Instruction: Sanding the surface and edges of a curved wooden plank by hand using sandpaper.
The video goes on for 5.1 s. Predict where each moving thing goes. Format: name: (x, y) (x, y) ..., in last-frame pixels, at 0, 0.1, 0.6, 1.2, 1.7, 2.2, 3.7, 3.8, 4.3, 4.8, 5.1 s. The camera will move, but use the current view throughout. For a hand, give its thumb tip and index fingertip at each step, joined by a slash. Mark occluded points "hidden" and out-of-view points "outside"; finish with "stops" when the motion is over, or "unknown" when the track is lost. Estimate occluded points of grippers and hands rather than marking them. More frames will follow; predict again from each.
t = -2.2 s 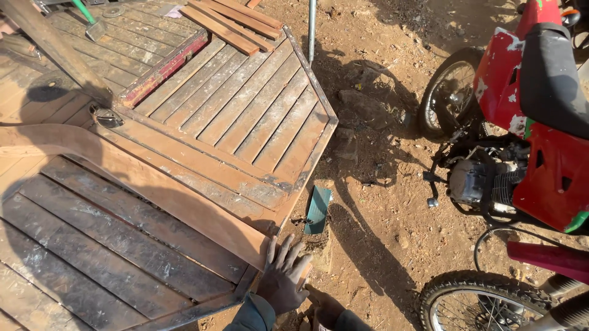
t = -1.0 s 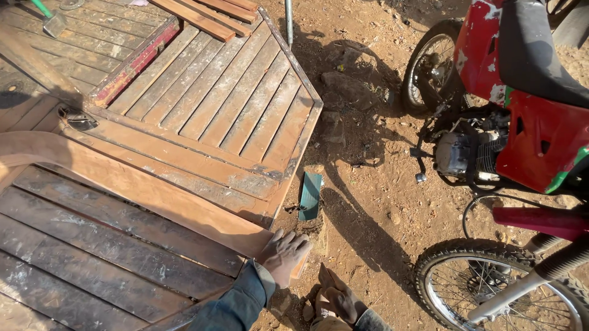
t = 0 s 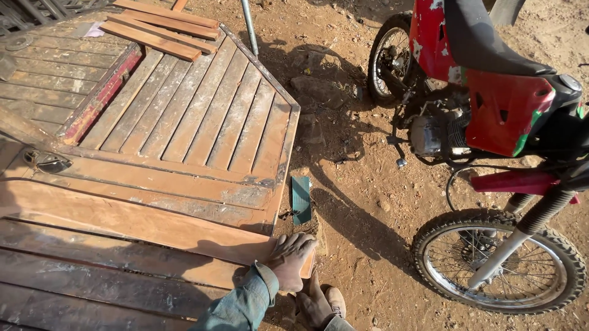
dark rectangular piece of sandpaper: (303, 293) (306, 290) (316, 264) (318, 259) (341, 262) (362, 257) (367, 258) (366, 259) (351, 251) (317, 245) (314, 245)
left hand: (296, 280)/(316, 244) (297, 280)/(316, 246) (304, 275)/(313, 236) (306, 268)/(311, 241) (321, 255)/(315, 235) (291, 237)/(269, 223) (318, 243)/(312, 250) (321, 241)/(312, 252) (324, 248)/(315, 247) (311, 246)/(306, 238) (309, 246)/(305, 230)
right hand: (292, 293)/(304, 276) (297, 294)/(306, 265) (317, 265)/(317, 262) (312, 267)/(303, 255) (353, 271)/(340, 252) (371, 271)/(357, 247) (375, 272)/(361, 247) (376, 275)/(362, 248) (358, 265)/(346, 242) (334, 266)/(309, 235) (334, 265)/(308, 234)

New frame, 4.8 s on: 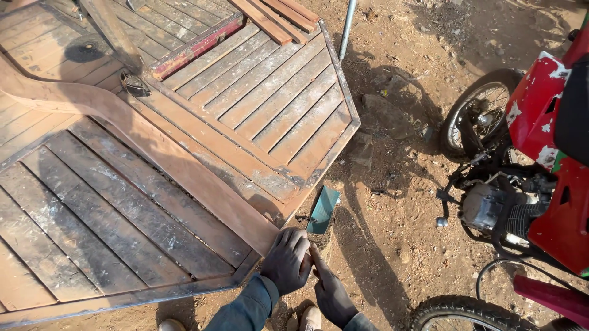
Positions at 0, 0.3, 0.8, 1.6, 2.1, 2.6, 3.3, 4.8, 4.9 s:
dark rectangular piece of sandpaper: (315, 258) (312, 257) (315, 255) (312, 285) (331, 280) (336, 281) (329, 283) (331, 275) (332, 277)
left hand: (307, 256)/(306, 247) (306, 255)/(308, 238) (306, 258)/(311, 235) (314, 264)/(311, 260) (314, 258)/(316, 260) (311, 269)/(314, 256) (301, 282)/(305, 247) stops
right hand: (321, 286)/(311, 245) (321, 285)/(311, 244) (320, 289)/(314, 247) (313, 305)/(304, 270) (335, 302)/(332, 267) (335, 297)/(337, 267) (332, 296)/(328, 271) (338, 284)/(341, 264) (339, 284)/(341, 266)

